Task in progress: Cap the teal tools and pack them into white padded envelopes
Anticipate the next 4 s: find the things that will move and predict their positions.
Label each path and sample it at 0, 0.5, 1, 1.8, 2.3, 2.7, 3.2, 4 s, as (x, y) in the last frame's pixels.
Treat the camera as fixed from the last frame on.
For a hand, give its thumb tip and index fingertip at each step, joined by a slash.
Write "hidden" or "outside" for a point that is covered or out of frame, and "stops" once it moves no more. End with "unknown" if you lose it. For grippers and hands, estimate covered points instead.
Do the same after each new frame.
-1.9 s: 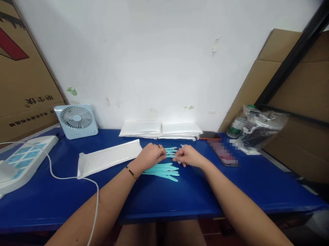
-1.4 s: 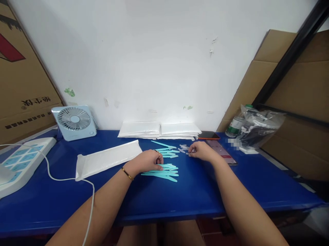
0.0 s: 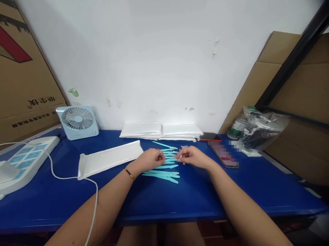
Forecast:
left hand: (166, 162)/(164, 163) (164, 156)/(161, 152) (164, 162)/(161, 163) (165, 155)/(162, 157) (166, 153)/(162, 156) (165, 153)/(161, 156) (163, 157)/(161, 154) (164, 151)/(162, 156)
right hand: (178, 161)/(176, 160) (182, 150)/(180, 147) (194, 155)/(194, 155) (182, 151)/(182, 150) (182, 152)/(180, 153) (185, 150)/(182, 153) (186, 150)/(184, 150) (183, 149)/(182, 147)

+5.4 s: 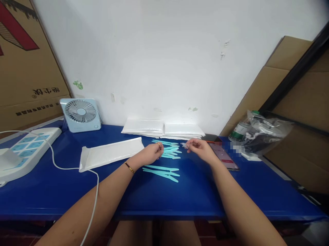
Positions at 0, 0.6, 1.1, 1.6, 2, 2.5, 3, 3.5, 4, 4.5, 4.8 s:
slim teal tool: hidden hidden hidden (163, 173) (163, 173) (163, 173) (166, 174) (167, 154) (169, 150) hidden hidden
left hand: (162, 152)/(162, 155) (162, 153)/(162, 154) (163, 153)/(163, 155) (163, 172)/(163, 169) (163, 154)/(162, 157) (163, 155)/(162, 157) (165, 174)/(165, 168) (165, 155)/(162, 157) (165, 152)/(162, 153) (166, 155)/(162, 150) (161, 155)/(160, 151)
right hand: (187, 147)/(186, 147) (182, 153)/(181, 152) (179, 155)/(179, 154) (190, 150)/(189, 149) (187, 149)/(187, 148) (183, 155)/(182, 154) (190, 146)/(187, 144) (189, 142)/(188, 144) (182, 147)/(180, 146) (177, 151)/(175, 150) (186, 144)/(183, 142)

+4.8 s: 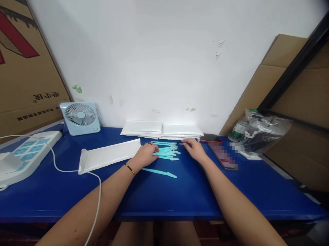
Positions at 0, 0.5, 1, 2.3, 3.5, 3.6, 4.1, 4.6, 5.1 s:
bunch of teal tools: (166, 151) (166, 152) (169, 152) (169, 152) (175, 148) (177, 150) (176, 157) (173, 167) (163, 166)
slim teal tool: (160, 172) (160, 172) (160, 172) (167, 155) hidden hidden hidden hidden hidden
small clear cap: hidden (183, 150) (185, 150) (175, 154) hidden hidden hidden hidden hidden
left hand: (159, 156)/(159, 152) (166, 157)/(163, 151) (166, 170)/(164, 160) (167, 156)/(165, 157) (180, 152)/(176, 153) (184, 151)/(179, 154) (183, 167)/(177, 168) (170, 161)/(167, 154) (143, 146)/(160, 153)
right hand: (184, 144)/(181, 142) (186, 151)/(186, 151) (187, 154)/(188, 153) (175, 156)/(173, 156) (174, 153)/(169, 138) (163, 143)/(164, 135) (169, 161)/(170, 150) (183, 168)/(180, 164) (170, 168)/(168, 166)

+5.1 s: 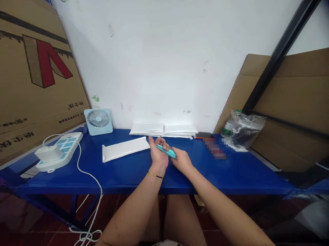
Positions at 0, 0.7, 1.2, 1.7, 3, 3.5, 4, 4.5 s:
white padded envelope: (125, 148) (125, 148) (125, 149) (160, 165) (162, 159) (163, 157) (163, 159) (160, 163)
bunch of teal tools: (166, 151) (175, 148) (181, 145) (187, 148) (187, 151) (188, 153) (185, 152) (183, 151)
left hand: (152, 136)/(163, 141) (179, 135)/(177, 148) (152, 151)/(146, 142) (150, 171)/(154, 177) (164, 164)/(169, 145) (169, 166)/(172, 149) (176, 165)/(175, 153) (177, 163)/(176, 159)
right hand: (171, 156)/(170, 154) (170, 158)/(171, 159) (177, 151)/(175, 150) (188, 152)/(186, 150) (194, 147)/(192, 147) (192, 147)/(191, 148) (187, 147)/(183, 147) (180, 157)/(174, 143)

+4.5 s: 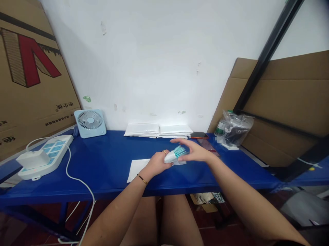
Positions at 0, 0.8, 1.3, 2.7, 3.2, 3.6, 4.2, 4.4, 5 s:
white padded envelope: (156, 165) (155, 165) (153, 163) (164, 170) (161, 155) (151, 121) (172, 129) (172, 129) (174, 131)
white padded envelope: (142, 128) (142, 128) (142, 128) (142, 128) (142, 128) (142, 128) (140, 126) (141, 126) (157, 145)
bunch of teal tools: (178, 152) (180, 169) hidden hidden hidden hidden hidden hidden hidden
left hand: (173, 164)/(172, 159) (173, 181)/(175, 159) (177, 167)/(177, 169) (159, 196)/(163, 190) (164, 160)/(164, 163) (123, 127)/(123, 126) (131, 131)/(135, 132) (135, 132)/(137, 134) (144, 133)/(143, 133)
right hand: (176, 158)/(169, 144) (182, 160)/(175, 153) (183, 163)/(177, 163) (179, 185)/(175, 187) (168, 165)/(170, 167) (165, 113)/(167, 116) (177, 133)/(172, 128) (182, 130)/(179, 129) (173, 161)/(174, 139)

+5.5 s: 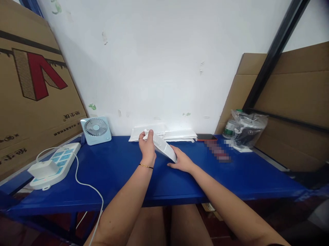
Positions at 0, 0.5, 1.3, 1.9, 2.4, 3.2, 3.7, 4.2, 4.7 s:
white padded envelope: (161, 146) (158, 148) (154, 135) (139, 123) (129, 153) stops
bunch of teal tools: hidden hidden (172, 156) (162, 162) (168, 161) stops
left hand: (151, 130)/(147, 131) (141, 131)/(139, 133) (148, 112)/(141, 107) (137, 99)/(131, 87) (166, 153)/(165, 139) (163, 149)/(162, 152) (159, 147)/(159, 151) (163, 154)/(163, 151) (163, 152)/(162, 153)
right hand: (172, 164)/(171, 146) (184, 158)/(174, 153) (172, 161)/(171, 152) (170, 165)/(169, 154) (185, 151)/(183, 150) (182, 150)/(182, 150) (179, 148)/(179, 149) (173, 151)/(173, 150) (174, 151)/(174, 151)

